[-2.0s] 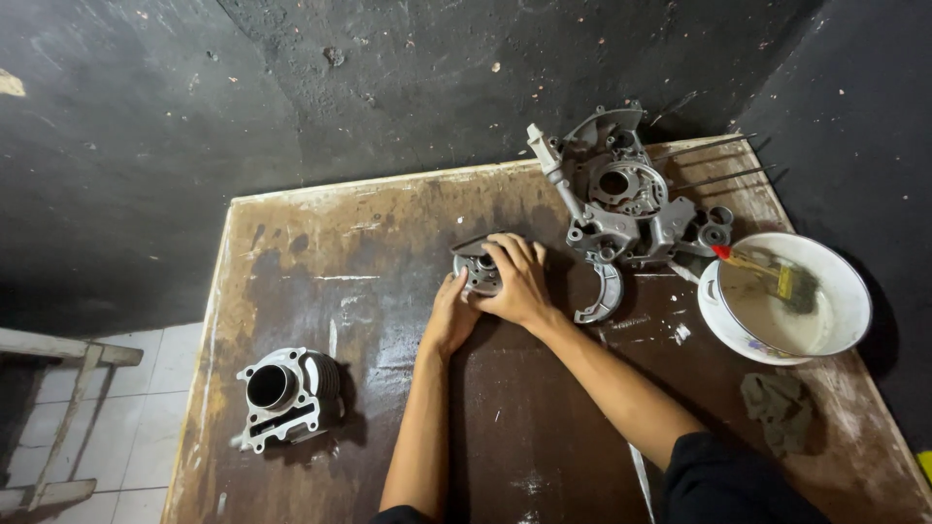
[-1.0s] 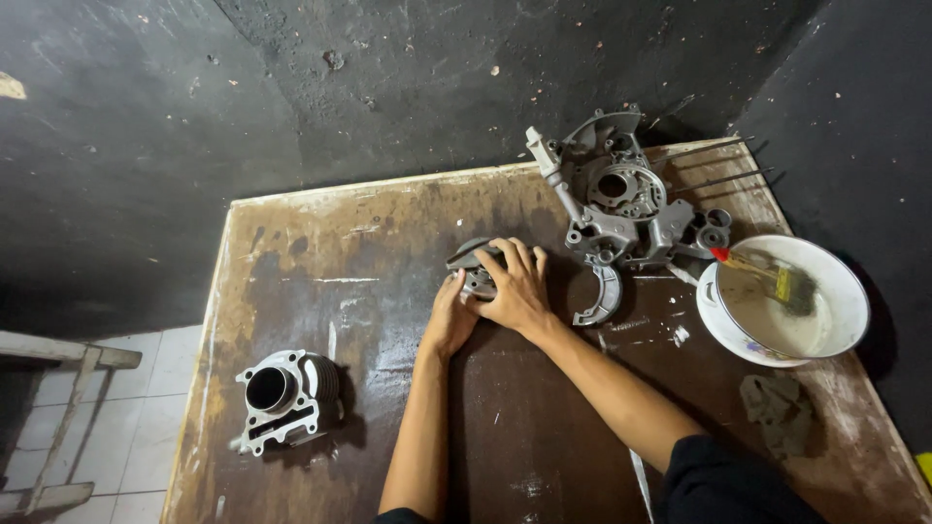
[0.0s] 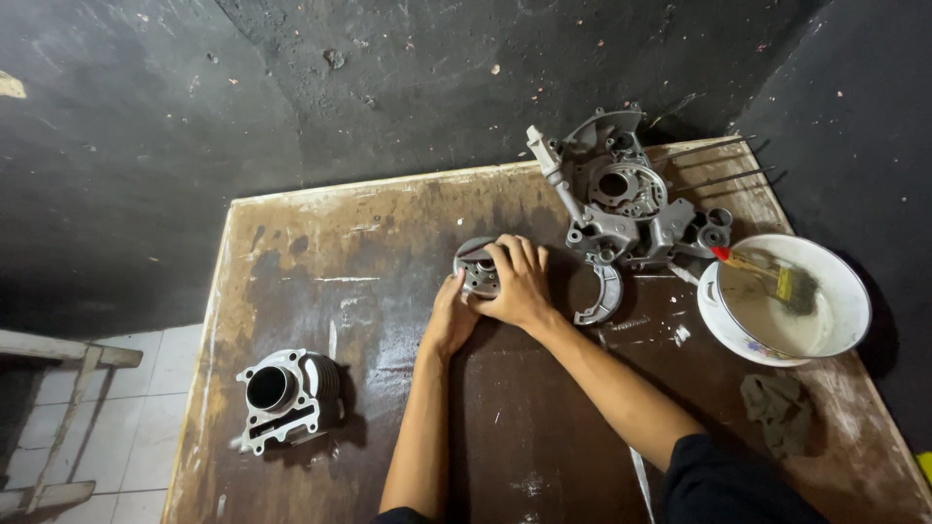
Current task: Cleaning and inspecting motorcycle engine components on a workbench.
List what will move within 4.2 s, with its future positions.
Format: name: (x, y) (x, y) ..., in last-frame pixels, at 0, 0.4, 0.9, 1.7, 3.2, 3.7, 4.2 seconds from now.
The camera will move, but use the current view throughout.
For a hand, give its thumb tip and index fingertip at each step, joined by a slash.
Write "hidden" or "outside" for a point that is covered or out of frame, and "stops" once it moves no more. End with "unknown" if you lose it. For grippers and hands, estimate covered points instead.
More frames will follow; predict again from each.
round metal flywheel: (482, 268) (482, 269) (482, 269) (481, 267) (483, 262) (495, 269) (523, 267)
piece of dark sandpaper: (476, 252) (469, 258) (474, 255) (474, 256) (490, 262) (733, 262) hidden
left hand: (459, 270)/(479, 261) (459, 270)/(476, 262) (458, 270)/(480, 261) (458, 269)/(477, 259) (456, 266)/(481, 260) (463, 261)/(489, 248) (487, 266)/(513, 249)
right hand: (470, 295)/(485, 250) (469, 296)/(478, 252) (469, 297)/(482, 252) (466, 295)/(481, 248) (477, 296)/(475, 282) (732, 273)/(742, 254) (802, 301)/(793, 295)

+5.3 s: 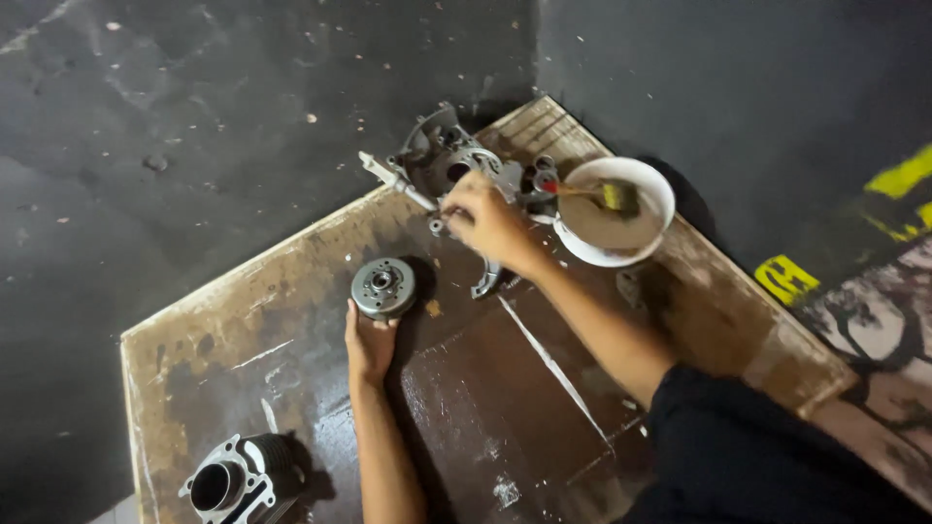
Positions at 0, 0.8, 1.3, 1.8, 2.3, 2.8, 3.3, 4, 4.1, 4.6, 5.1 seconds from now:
piece of dark sandpaper: (453, 213) (373, 284) (366, 298) (372, 291) (381, 276) (369, 289) (366, 288) (369, 291) (372, 277) (371, 289) (372, 293)
right hand: (447, 220)/(446, 214) (375, 324)/(367, 284) (372, 333)/(362, 297) (368, 326)/(360, 293) (367, 327)/(365, 284) (368, 326)/(361, 291) (367, 329)/(358, 296) (367, 327)/(359, 289) (366, 327)/(360, 286) (370, 325)/(363, 287) (371, 327)/(363, 296)

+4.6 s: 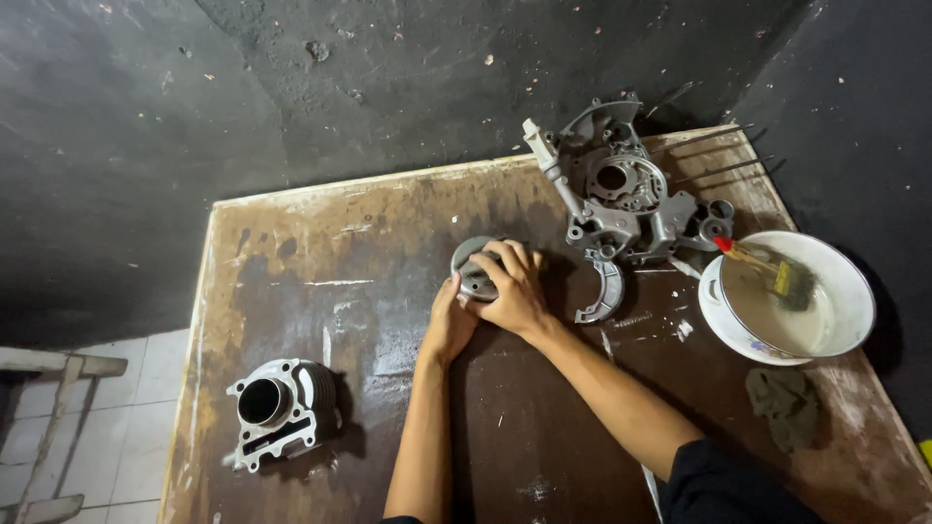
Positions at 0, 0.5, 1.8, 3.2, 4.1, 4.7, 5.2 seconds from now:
piece of dark sandpaper: (479, 263) (478, 267) (466, 287) (470, 286) (469, 285) (487, 275) (469, 283)
left hand: (455, 272)/(479, 262) (454, 272)/(479, 261) (435, 271)/(460, 259) stops
right hand: (465, 299)/(473, 259) (465, 301)/(470, 268) (465, 306)/(470, 276) (467, 294)/(475, 278) (467, 298)/(474, 278) (473, 282)/(482, 266) (467, 292)/(475, 276)

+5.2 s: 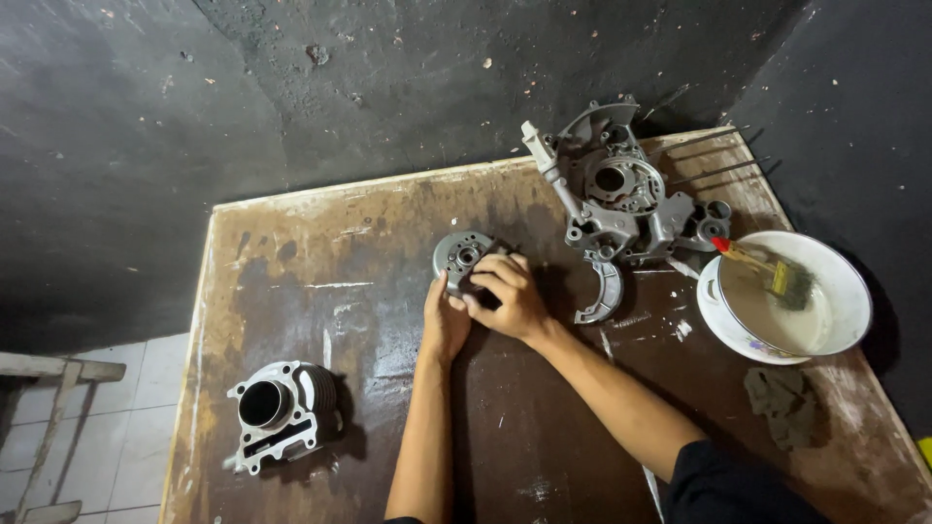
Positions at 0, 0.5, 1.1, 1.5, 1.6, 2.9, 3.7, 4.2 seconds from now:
piece of dark sandpaper: (470, 284) (486, 274) (486, 276) (492, 232) (492, 233) (490, 276) stops
right hand: (468, 293)/(476, 277) (470, 285)/(480, 262) (470, 288)/(483, 258) (467, 288)/(484, 241) (467, 290)/(484, 247) (470, 286)/(485, 253) (472, 287)/(486, 269) (473, 284)/(484, 268)

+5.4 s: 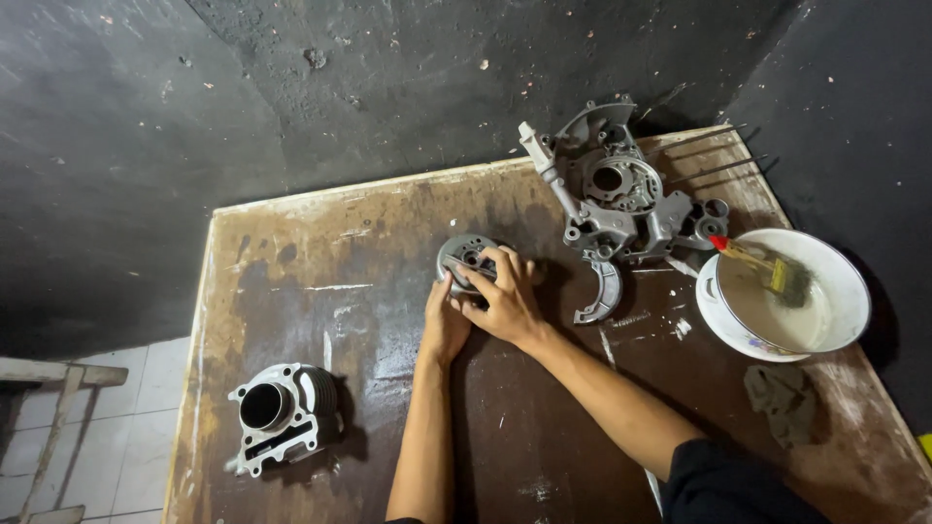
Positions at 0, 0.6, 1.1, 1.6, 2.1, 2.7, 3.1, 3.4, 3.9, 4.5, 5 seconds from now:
piece of dark sandpaper: (460, 271) (461, 278) (458, 272) (461, 288) (462, 292) (468, 250) (467, 272) (471, 250) stops
right hand: (460, 302)/(459, 268) (460, 303)/(463, 271) (457, 304)/(461, 272) (466, 296)/(466, 290) (461, 304)/(466, 292) (461, 302)/(470, 256) (464, 308)/(466, 277) (464, 306)/(472, 255) stops

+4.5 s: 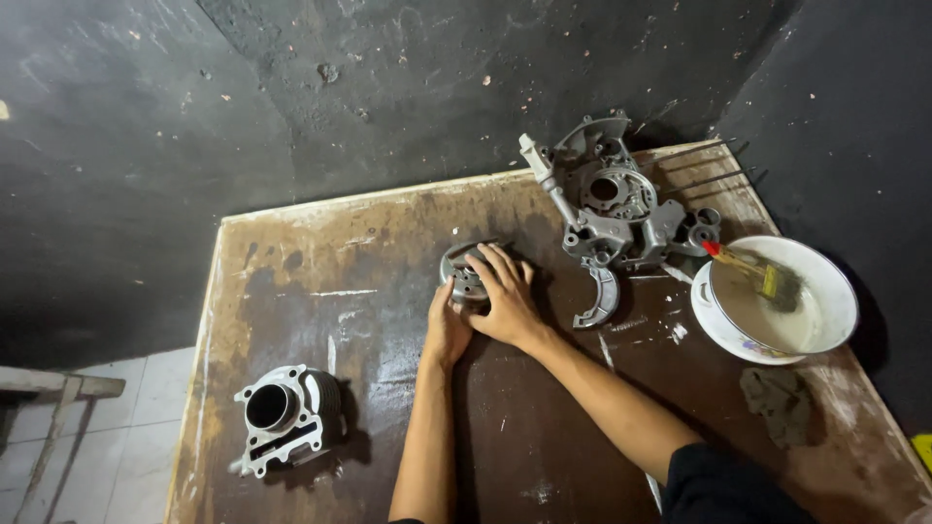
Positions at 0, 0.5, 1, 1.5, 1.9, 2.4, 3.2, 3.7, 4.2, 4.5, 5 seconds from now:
right hand: (463, 312)/(470, 257) (462, 308)/(471, 252) (463, 309)/(473, 251) (462, 309)/(473, 252) (464, 308)/(473, 252) (465, 307)/(473, 251) (469, 308)/(473, 253) (466, 307)/(470, 262) (469, 304)/(463, 278) stops

